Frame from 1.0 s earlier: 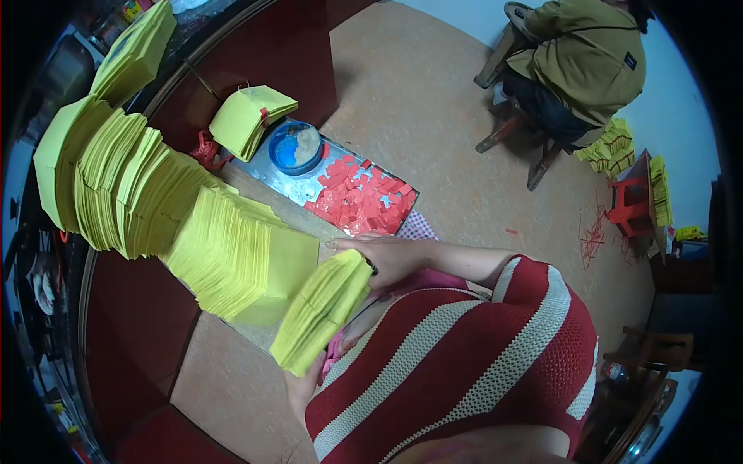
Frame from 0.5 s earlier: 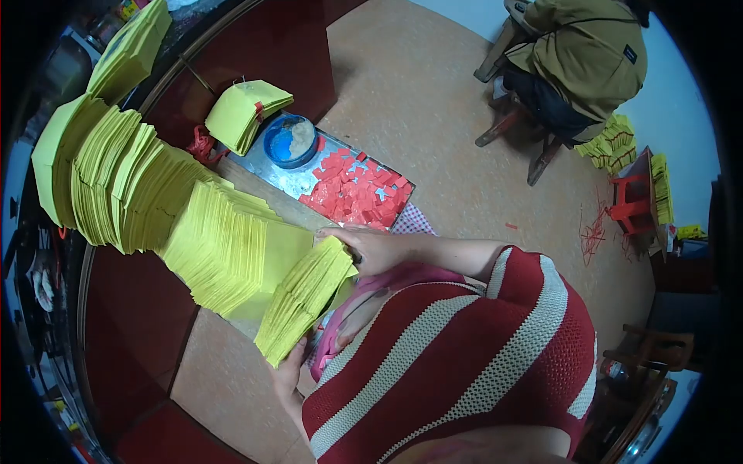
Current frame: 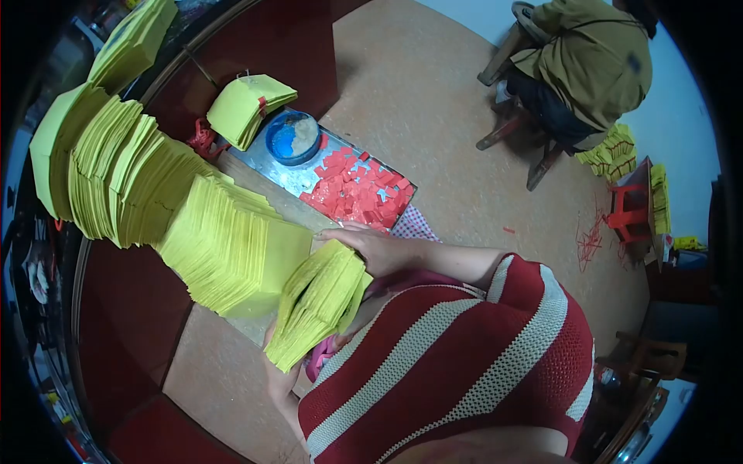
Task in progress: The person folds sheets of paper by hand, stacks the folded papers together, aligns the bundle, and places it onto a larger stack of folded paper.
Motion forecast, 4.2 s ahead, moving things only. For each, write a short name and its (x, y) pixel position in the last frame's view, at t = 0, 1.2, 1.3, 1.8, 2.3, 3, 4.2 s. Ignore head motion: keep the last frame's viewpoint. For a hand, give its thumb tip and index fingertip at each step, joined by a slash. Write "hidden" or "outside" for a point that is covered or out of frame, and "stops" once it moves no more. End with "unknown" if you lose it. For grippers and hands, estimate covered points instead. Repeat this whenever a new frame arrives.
bundle of folded yellow papers: (317, 304) (312, 293) (313, 292) (315, 290) (314, 291) (297, 279) (285, 272)
left hand: (307, 345)/(284, 321) (306, 337)/(288, 316) (306, 336)/(286, 313) (310, 335)/(290, 311) (300, 337)/(278, 312) (292, 328)/(273, 309) (202, 247)/(178, 222)
right hand: (344, 281)/(318, 234) (342, 274)/(319, 242) (343, 274)/(320, 243) (349, 273)/(325, 240) (347, 276)/(324, 226) (336, 258)/(313, 219) (331, 165)/(309, 144)

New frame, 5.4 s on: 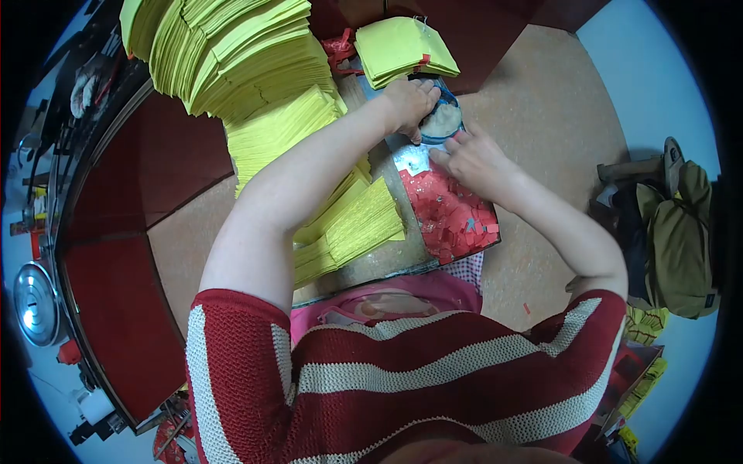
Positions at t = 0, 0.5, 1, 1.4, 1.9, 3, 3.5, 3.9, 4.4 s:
left hand: (412, 143)/(434, 90) (413, 141)/(428, 98) (339, 141)/(334, 155) (114, 51)/(118, 44) (155, 2)/(161, 1) unknown
right hand: (459, 174)/(441, 156) (452, 164)/(438, 137) (492, 176)/(490, 161) (496, 195)/(505, 178) (496, 197)/(504, 184) (492, 201)/(499, 186) stops

